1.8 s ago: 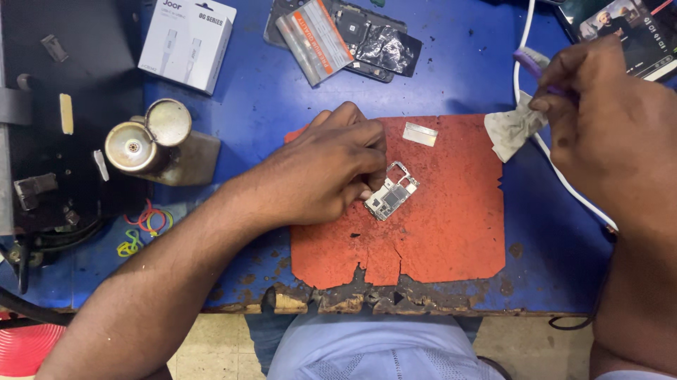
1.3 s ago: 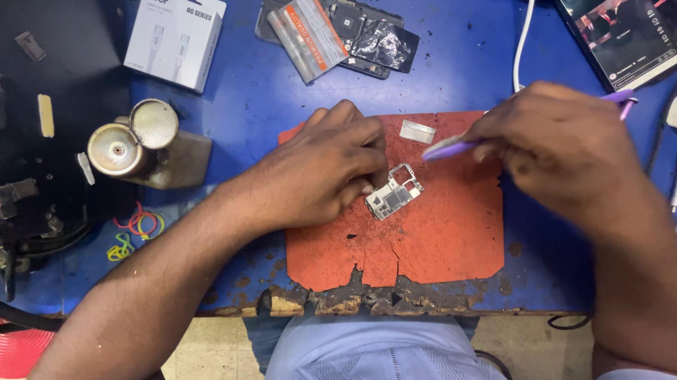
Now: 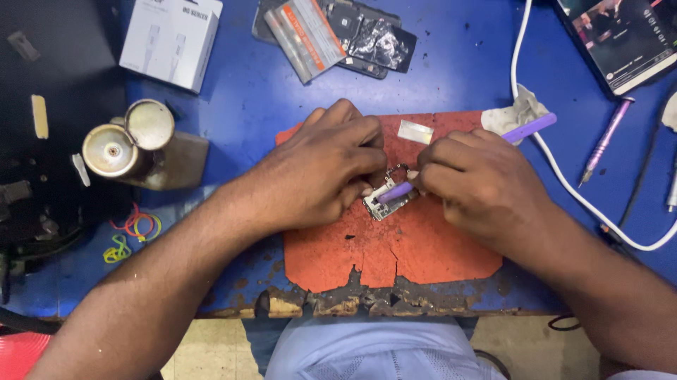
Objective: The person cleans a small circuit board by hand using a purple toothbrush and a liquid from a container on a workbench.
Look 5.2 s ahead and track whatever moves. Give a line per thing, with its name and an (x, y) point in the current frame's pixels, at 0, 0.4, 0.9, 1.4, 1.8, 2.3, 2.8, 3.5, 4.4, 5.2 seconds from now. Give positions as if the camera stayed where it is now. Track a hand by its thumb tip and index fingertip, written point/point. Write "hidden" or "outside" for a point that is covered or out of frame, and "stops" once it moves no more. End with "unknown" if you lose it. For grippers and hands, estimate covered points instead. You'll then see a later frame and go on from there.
purple toothbrush: (404, 189) (419, 179) (415, 194) (407, 201) (421, 192) (407, 196) (409, 189) (402, 194) (395, 200) (392, 198)
left hand: (360, 187)/(372, 180) (361, 187)/(374, 179) (361, 189)/(373, 179) (360, 185)/(371, 182) (361, 186)/(372, 180) (363, 189)/(373, 184) (375, 187)/(383, 182) stops
right hand: (440, 180)/(438, 183) (446, 176)/(440, 180) (455, 192)/(437, 190) (450, 197)/(436, 195) (453, 188)/(440, 189) (443, 191)/(432, 192) (435, 185)/(425, 187) (420, 187)/(413, 183) (425, 191)/(411, 189) (429, 199)/(409, 192)

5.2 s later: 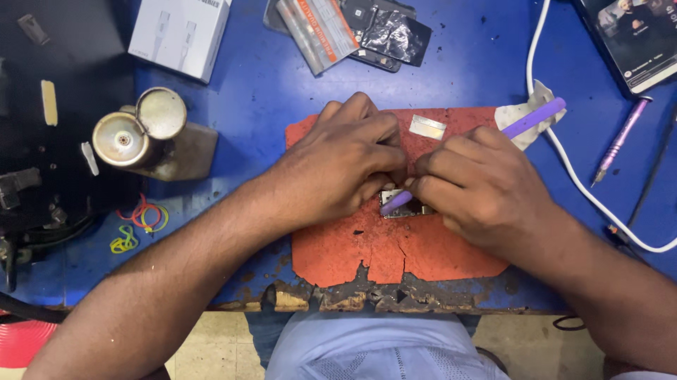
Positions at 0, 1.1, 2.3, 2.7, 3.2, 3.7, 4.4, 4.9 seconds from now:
purple toothbrush: (403, 197) (413, 203) (415, 198) (413, 208) (427, 206) (459, 178) (431, 191) (424, 195)
right hand: (440, 199)/(420, 191) (449, 198)/(434, 197) (453, 199)/(438, 195) (447, 206)/(438, 200) (460, 205)/(446, 199) (500, 172)/(487, 174) (462, 194)/(453, 190) (461, 196)/(458, 189)

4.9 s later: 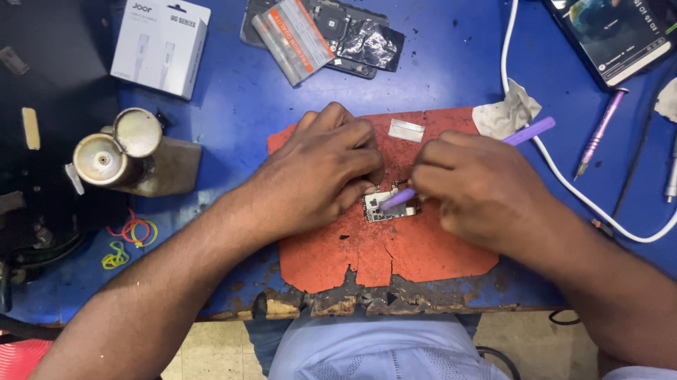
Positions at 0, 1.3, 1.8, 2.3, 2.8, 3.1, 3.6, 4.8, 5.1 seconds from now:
purple toothbrush: (405, 195) (421, 199) (416, 208) (407, 204) (417, 204) (416, 204) (411, 212) (396, 197) (381, 212)
small circuit board: (390, 203) (389, 205) (388, 205) (386, 207) (386, 207) (385, 206) (383, 208) (384, 206) (377, 207)
left hand: (364, 188)/(369, 178) (364, 189)/(379, 181) (362, 192)/(383, 190) (356, 197)/(379, 187) (355, 200)/(377, 190) (354, 198)/(377, 191) (355, 198)/(376, 191) (355, 192)/(371, 185) (357, 192)/(372, 185)
right hand: (442, 194)/(436, 188) (464, 197)/(442, 189) (457, 211)/(435, 200) (437, 203)/(425, 199) (441, 208)/(434, 200) (444, 209)/(432, 201) (450, 218)/(429, 205) (418, 207)/(414, 199) (410, 212)/(408, 204)

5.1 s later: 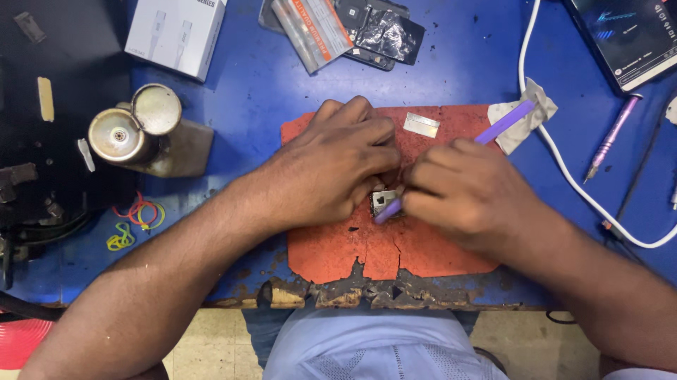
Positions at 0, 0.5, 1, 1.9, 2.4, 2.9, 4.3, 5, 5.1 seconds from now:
purple toothbrush: (395, 207) (397, 204) (405, 196) (393, 207) (411, 197) (410, 199) (351, 113) (144, 140) (145, 135)
small circuit board: (390, 202) (391, 201) (397, 203) (394, 199) (397, 201) (397, 204) (404, 198) stops
left hand: (371, 186)/(386, 180) (369, 186)/(386, 182) (368, 186)/(385, 179) (368, 187)/(388, 175) (371, 185)/(388, 176) (367, 187)/(384, 182) (384, 178)/(387, 175) (384, 150)/(391, 126) (385, 149)/(392, 126)
right hand: (424, 209)/(421, 201) (422, 209)/(422, 200) (426, 206)/(423, 197) (431, 222)/(422, 209) (442, 217)/(432, 203) (450, 208)/(444, 198) (395, 119)/(377, 100) (212, 161)/(182, 136) (218, 159)/(185, 132)

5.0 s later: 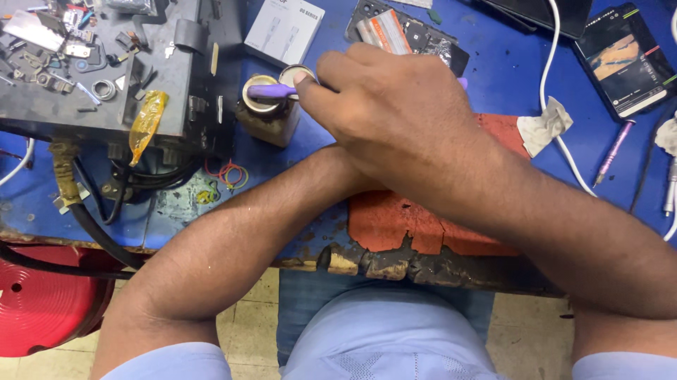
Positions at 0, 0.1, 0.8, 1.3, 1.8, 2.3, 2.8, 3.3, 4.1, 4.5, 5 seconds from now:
purple toothbrush: (286, 91) (285, 88) (277, 92) (281, 95) (491, 132) (479, 181) (478, 182) (473, 188) (476, 179) (465, 190) (456, 187)
left hand: (431, 144)/(438, 124) (431, 143)/(439, 124) (435, 141)/(443, 122) (435, 141)/(442, 125) (433, 168)/(437, 165) (434, 166)/(444, 153) (434, 157)/(442, 146) (430, 158)/(438, 144) (423, 159)/(433, 149) (419, 176)/(441, 168) (423, 172)/(438, 166)
right hand: (331, 114)/(315, 90) (334, 114)/(315, 89) (325, 118)/(311, 95) (333, 123)/(317, 98) (516, 127)/(513, 110) (504, 187)/(496, 173) (506, 188)/(495, 173) (503, 192)/(493, 178) (505, 188)/(496, 171) (501, 198)/(489, 183) (489, 193)/(480, 182)

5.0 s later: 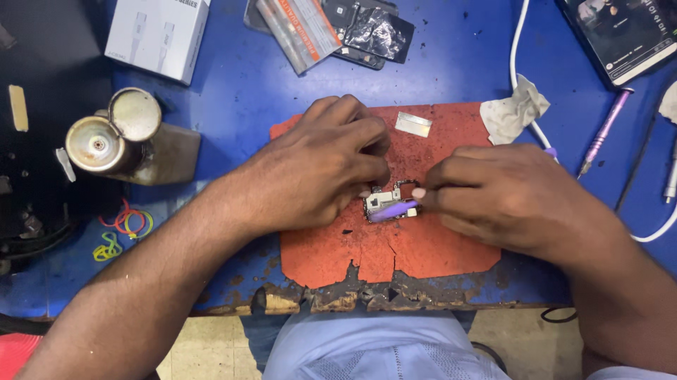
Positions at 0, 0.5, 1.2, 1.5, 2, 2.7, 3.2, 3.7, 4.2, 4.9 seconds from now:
purple toothbrush: (405, 206) (405, 205) (421, 204) (426, 202) (426, 197) (420, 193) (421, 195) (415, 206) (417, 209) (411, 202)
right hand: (444, 212)/(433, 199) (442, 212)/(433, 200) (467, 212)/(451, 197) (470, 208)/(459, 191) (466, 204)/(451, 185) (458, 203)/(447, 185) (455, 202)/(437, 185) (457, 211)/(440, 199) (462, 215)/(446, 204) (443, 212)/(435, 200)

